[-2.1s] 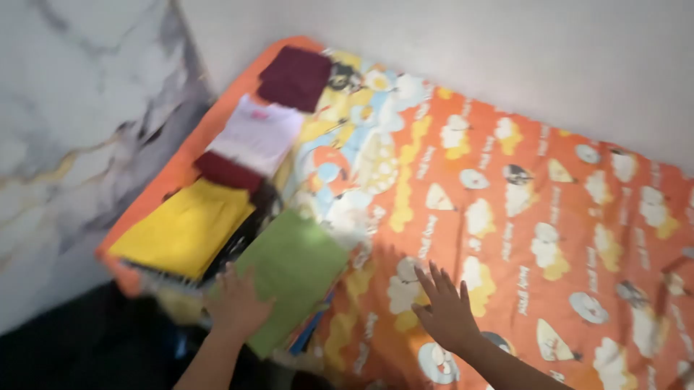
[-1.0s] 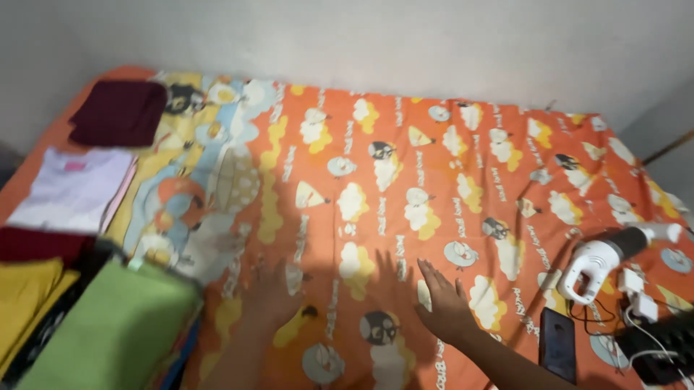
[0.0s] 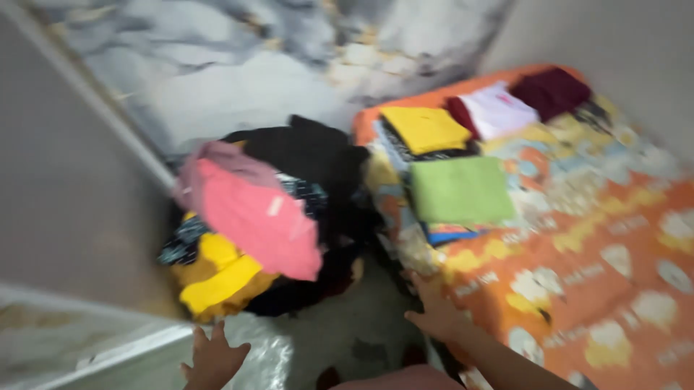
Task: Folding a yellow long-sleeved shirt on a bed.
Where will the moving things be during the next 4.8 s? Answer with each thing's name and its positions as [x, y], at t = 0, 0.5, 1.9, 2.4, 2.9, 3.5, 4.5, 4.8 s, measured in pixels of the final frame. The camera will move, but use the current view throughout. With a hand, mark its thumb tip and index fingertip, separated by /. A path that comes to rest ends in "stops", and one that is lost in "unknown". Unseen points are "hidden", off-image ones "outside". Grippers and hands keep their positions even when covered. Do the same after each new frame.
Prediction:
pink drawstring shorts: [262, 222] [262, 222] [195, 288] outside outside outside outside outside
left hand: [250, 345]/[218, 321] [232, 352]/[197, 340] [100, 317]/[86, 303] outside outside outside outside unknown
right hand: [405, 313]/[415, 267] [341, 268]/[338, 232] [76, 240]/[49, 235] outside outside outside outside unknown

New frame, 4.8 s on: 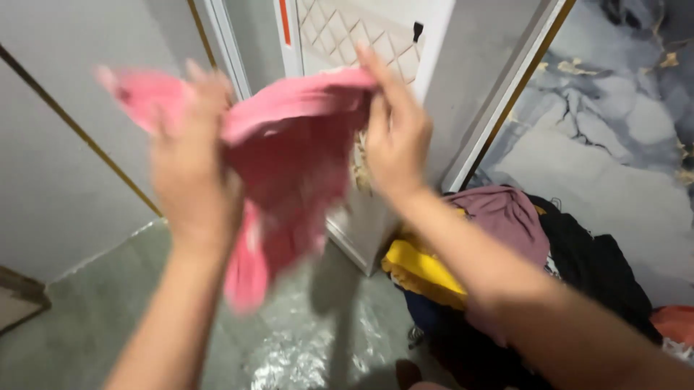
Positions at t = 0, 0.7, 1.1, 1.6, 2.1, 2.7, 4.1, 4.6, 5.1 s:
pink drawstring shorts: [284, 168] [358, 210] [419, 297] [505, 270] [510, 271] [499, 262] [529, 224] [481, 240] [530, 251]
mauve garment: [507, 222] [507, 222] [507, 222] [507, 222] [507, 222] [507, 222] [688, 128] [562, 204] [617, 219]
teal patterned shirt on a wooden hanger: [445, 218] [445, 218] [445, 218] [537, 292] [536, 304] [540, 297] outside outside outside
left hand: [207, 144]/[221, 80] [331, 256]/[339, 231] [416, 259]/[427, 255] [488, 256]/[489, 254] [486, 253]/[489, 252] [474, 236]/[486, 237] [584, 164]/[569, 180] [496, 211]/[489, 225] [560, 243]/[553, 258]
right hand: [385, 87]/[365, 51] [367, 234]/[355, 223] [464, 256]/[452, 243] [542, 298]/[540, 296] [552, 298]/[549, 299] [545, 278]/[551, 291] outside unknown

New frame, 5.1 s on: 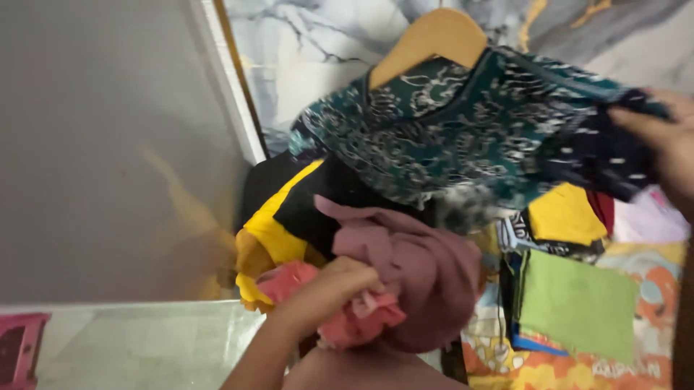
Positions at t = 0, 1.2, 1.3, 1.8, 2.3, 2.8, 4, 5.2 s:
pink drawstring shorts: [352, 314] [379, 245] [373, 247] [380, 239] [376, 245] [367, 231] [601, 354] [601, 354]
mustard yellow long-sleeved shirt: [266, 249] [276, 255] [278, 252] [276, 244] [276, 250] [282, 250] outside [512, 195]
mauve garment: [412, 271] [368, 184] [368, 184] [368, 184] [368, 184] [368, 184] [368, 184] hidden
teal patterned shirt on a wooden hanger: [461, 135] [330, 170] [330, 170] [330, 170] [330, 170] [330, 170] [330, 170] hidden
left hand: [374, 280]/[377, 300] [301, 280]/[293, 273] [298, 273]/[294, 267] [294, 271]/[293, 263] [300, 280]/[295, 277] [284, 218]/[255, 206] unknown
right hand: [603, 114]/[598, 119] [410, 225]/[409, 189] [405, 241]/[392, 212] [412, 245]/[392, 224] [410, 243]/[389, 221] [394, 211]/[392, 207] unknown

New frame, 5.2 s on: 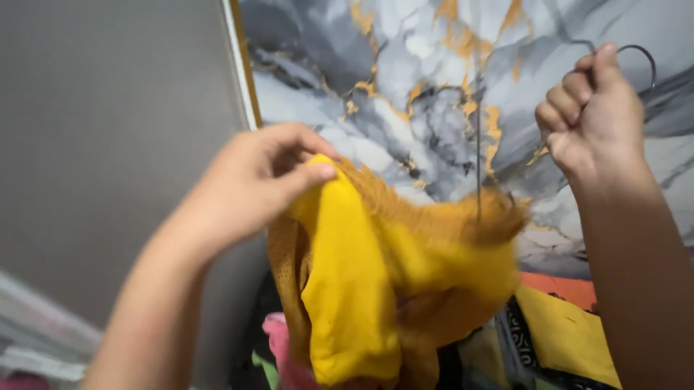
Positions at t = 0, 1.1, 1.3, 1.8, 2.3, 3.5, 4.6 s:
mustard yellow long-sleeved shirt: [369, 271] hidden hidden hidden outside outside outside
wire hanger: [564, 54] outside outside outside outside outside outside
right hand: [609, 48]/[579, 71] outside outside outside outside outside outside

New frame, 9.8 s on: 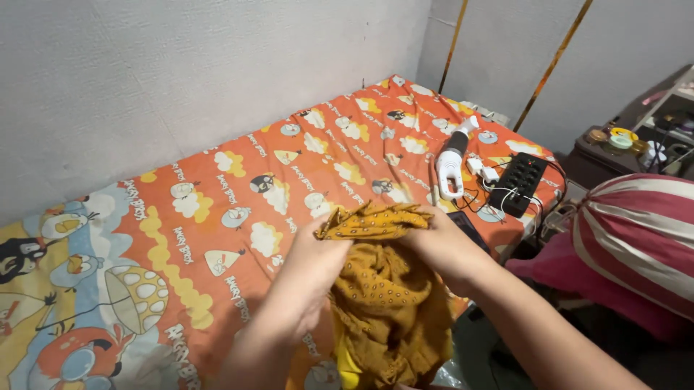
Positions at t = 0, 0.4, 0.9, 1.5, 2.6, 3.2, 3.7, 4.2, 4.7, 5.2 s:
mustard yellow long-sleeved shirt: [385, 292] [371, 295] [364, 291] [364, 283] [337, 261] [316, 261] [344, 212] [324, 244] [337, 281] [342, 283]
left hand: [356, 236]/[365, 224] [334, 240]/[330, 225] [335, 245]/[329, 215] [348, 242]/[333, 205] [315, 193]/[311, 174] [303, 157]/[305, 149] [241, 214]/[224, 203] [266, 159]/[275, 137] [288, 199]/[295, 177] [302, 214]/[305, 190]
right hand: [385, 236]/[374, 221] [377, 260]/[357, 236] [372, 248]/[352, 219] [373, 224]/[353, 205] [384, 165]/[382, 168] [413, 134]/[416, 103] [478, 1]/[467, 4] [401, 174]/[404, 145] [344, 194]/[338, 165] [344, 229]/[334, 200]

